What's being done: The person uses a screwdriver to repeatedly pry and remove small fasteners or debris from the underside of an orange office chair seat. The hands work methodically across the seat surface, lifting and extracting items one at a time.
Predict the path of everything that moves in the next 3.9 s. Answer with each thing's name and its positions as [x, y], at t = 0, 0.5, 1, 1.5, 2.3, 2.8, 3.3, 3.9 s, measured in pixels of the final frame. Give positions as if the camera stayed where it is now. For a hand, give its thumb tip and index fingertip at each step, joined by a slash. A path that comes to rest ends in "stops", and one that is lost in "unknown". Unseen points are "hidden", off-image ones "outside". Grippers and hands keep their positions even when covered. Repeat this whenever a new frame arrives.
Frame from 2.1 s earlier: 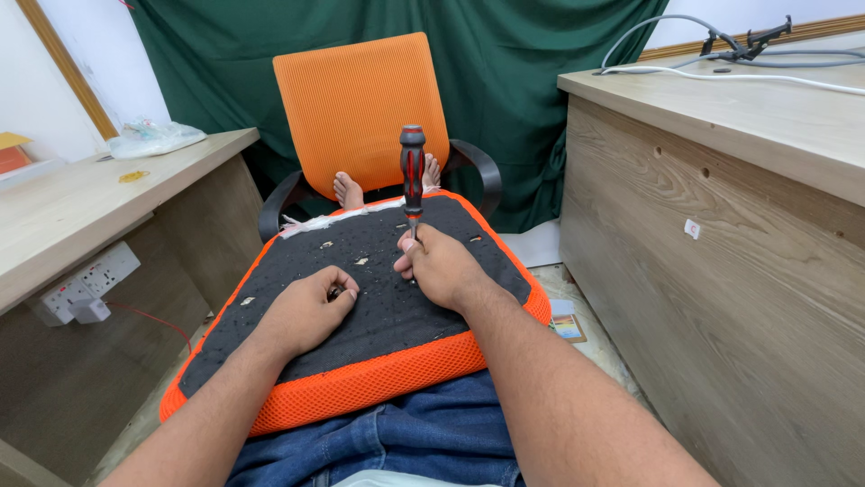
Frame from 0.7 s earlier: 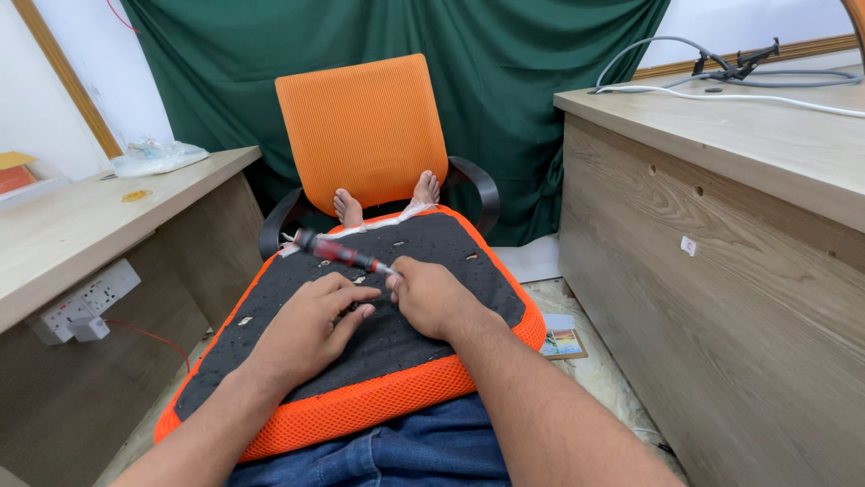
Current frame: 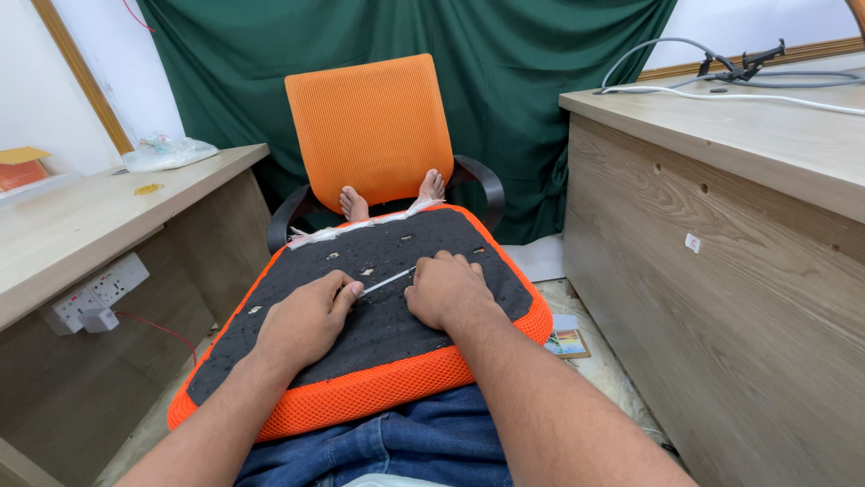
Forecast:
red and black screwdriver: [409, 272] [409, 270] [402, 290] [404, 285] [403, 285] [413, 283] [386, 301] [417, 215]
left hand: [358, 287]/[349, 301] [355, 289]/[354, 294] [345, 308]/[346, 300] [347, 301]/[351, 294] [343, 301]/[347, 298] [356, 295]/[360, 290] [358, 294]/[363, 287] [361, 302]/[364, 301]
right hand: [409, 292]/[420, 284] [414, 285]/[421, 276] [418, 281]/[424, 277] [420, 272]/[425, 270] [420, 291]/[416, 287] [431, 286]/[432, 283] [397, 295]/[390, 271] [440, 240]/[439, 243]

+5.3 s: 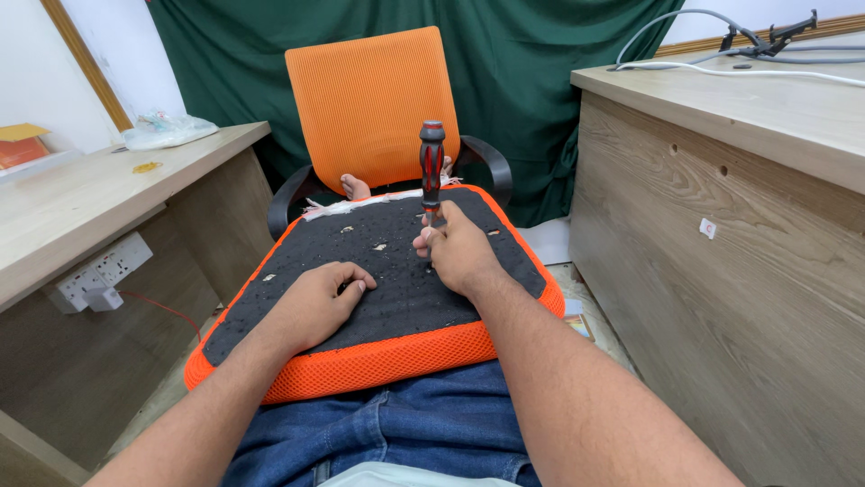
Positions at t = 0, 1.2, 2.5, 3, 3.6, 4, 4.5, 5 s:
red and black screwdriver: [431, 193] [416, 192] [407, 192] [395, 203] [425, 194] [402, 199] stops
right hand: [430, 228]/[425, 224] [415, 243]/[416, 232] [417, 244]/[416, 238] [410, 248]/[418, 237] [425, 235]/[415, 234] [414, 241]/[414, 237] [414, 234]/[405, 231] [411, 245]/[409, 240]

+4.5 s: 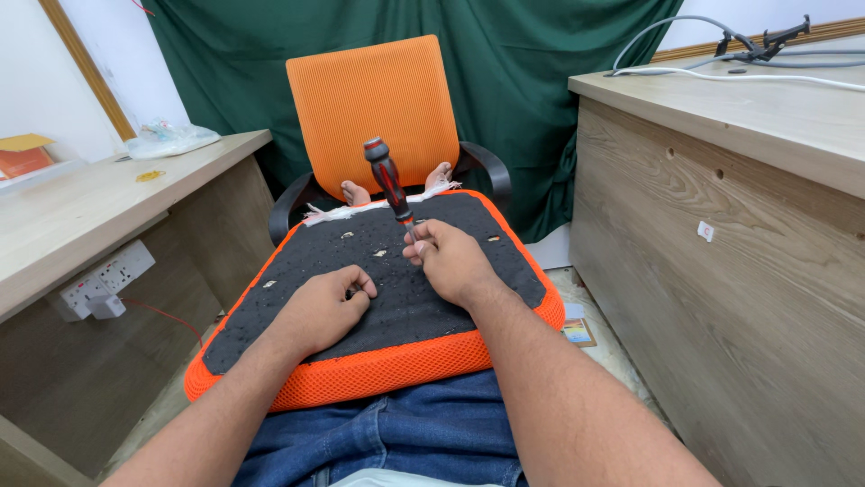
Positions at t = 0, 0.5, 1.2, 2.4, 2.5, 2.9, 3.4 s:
red and black screwdriver: [399, 206] [401, 208] [408, 204] [421, 203] [425, 200] [418, 200] [416, 202]

